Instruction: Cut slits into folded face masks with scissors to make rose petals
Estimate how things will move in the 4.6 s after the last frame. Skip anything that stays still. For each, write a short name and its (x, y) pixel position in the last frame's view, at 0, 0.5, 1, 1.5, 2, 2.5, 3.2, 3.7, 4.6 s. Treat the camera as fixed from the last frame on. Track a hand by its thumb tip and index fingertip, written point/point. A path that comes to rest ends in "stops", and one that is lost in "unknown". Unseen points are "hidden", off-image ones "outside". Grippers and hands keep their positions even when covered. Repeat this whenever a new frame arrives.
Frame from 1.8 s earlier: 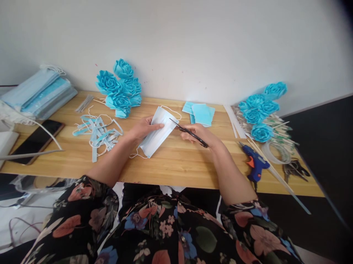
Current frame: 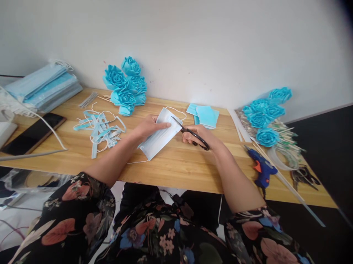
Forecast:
light blue face mask: (160, 134) (161, 135) (160, 134) (161, 136) (160, 137) (160, 138) (161, 140) stops

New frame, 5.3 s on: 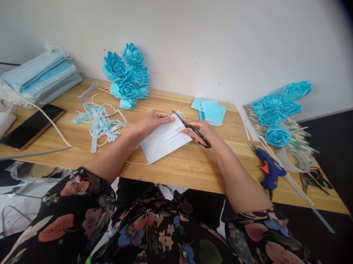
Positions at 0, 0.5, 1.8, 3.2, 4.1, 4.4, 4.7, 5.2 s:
light blue face mask: (165, 139) (169, 133) (194, 116) (192, 105) (187, 112) (186, 113) (184, 114) (181, 117)
black-handled scissors: (190, 128) (196, 124) (236, 106) (230, 110) (212, 114) (211, 114) (208, 115) (203, 117)
left hand: (178, 120)/(173, 126) (177, 119)/(172, 123) (178, 111)/(173, 122) (206, 120)/(204, 115) (185, 103)/(181, 99) (178, 109)/(171, 110) (177, 100)/(180, 102) (189, 122)/(185, 113)
right hand: (179, 130)/(188, 135) (183, 125)/(192, 131) (218, 110)/(219, 98) (218, 107)/(218, 94) (198, 115)/(198, 103) (198, 115)/(199, 103) (195, 117)/(196, 105) (192, 115)/(192, 107)

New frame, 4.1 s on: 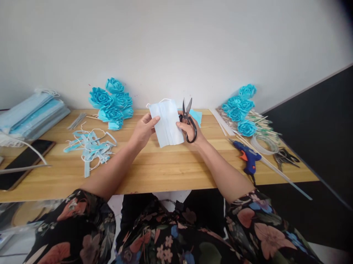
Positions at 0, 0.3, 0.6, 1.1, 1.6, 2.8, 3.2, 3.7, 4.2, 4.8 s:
light blue face mask: (167, 122) (166, 124) (165, 125) (163, 128) (137, 109) (138, 110) (138, 110) (139, 110) (139, 111) (141, 113)
black-handled scissors: (187, 120) (186, 121) (184, 122) (180, 124) (175, 131) stops
left hand: (162, 116)/(160, 114) (158, 121)/(154, 123) (155, 115)/(160, 115) (169, 130)/(167, 124) (146, 112)/(140, 104) (148, 113)/(144, 107) (148, 113)/(144, 107) (148, 113)/(143, 105) (148, 113)/(142, 106) (153, 118)/(148, 111)
right hand: (176, 123)/(175, 114) (176, 124)/(176, 114) (174, 126)/(173, 116) (170, 125)/(170, 118) (165, 130)/(160, 127) (166, 130)/(160, 130) stops

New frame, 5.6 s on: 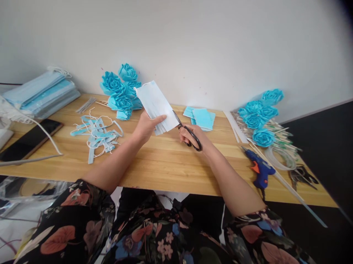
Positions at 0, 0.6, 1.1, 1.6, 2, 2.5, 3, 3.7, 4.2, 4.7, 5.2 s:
light blue face mask: (157, 107) (157, 107) (157, 107) (158, 106) (160, 108) (163, 111) (162, 112) (159, 112) (163, 114) stops
left hand: (169, 116)/(162, 108) (168, 116)/(163, 109) (168, 114)/(162, 107) (169, 117)/(164, 109) (171, 118)/(164, 110) (173, 120)/(167, 113) (172, 119)/(167, 113) (166, 111)/(166, 109) (171, 118)/(165, 112) stops
right hand: (176, 128)/(177, 134) (176, 129)/(179, 136) (175, 129)/(177, 134) (179, 127)/(181, 136) (176, 128)/(180, 136) (176, 127)/(178, 135) (177, 127)/(181, 135) (175, 129)/(180, 135) (176, 130)/(179, 135) (176, 128)/(180, 135) (175, 128)/(184, 136)

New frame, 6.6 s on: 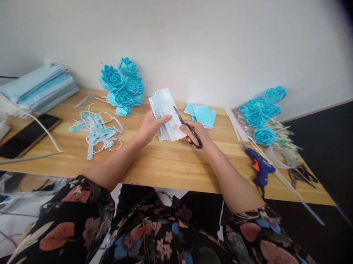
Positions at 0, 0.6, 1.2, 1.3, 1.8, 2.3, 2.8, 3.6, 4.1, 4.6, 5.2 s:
left hand: (173, 116)/(166, 111) (173, 116)/(167, 111) (172, 114)/(167, 112) (173, 114)/(168, 113) (173, 115)/(168, 113) (168, 109)/(167, 111) (171, 112)/(165, 110) (172, 113)/(166, 112) (171, 111)/(166, 111) stops

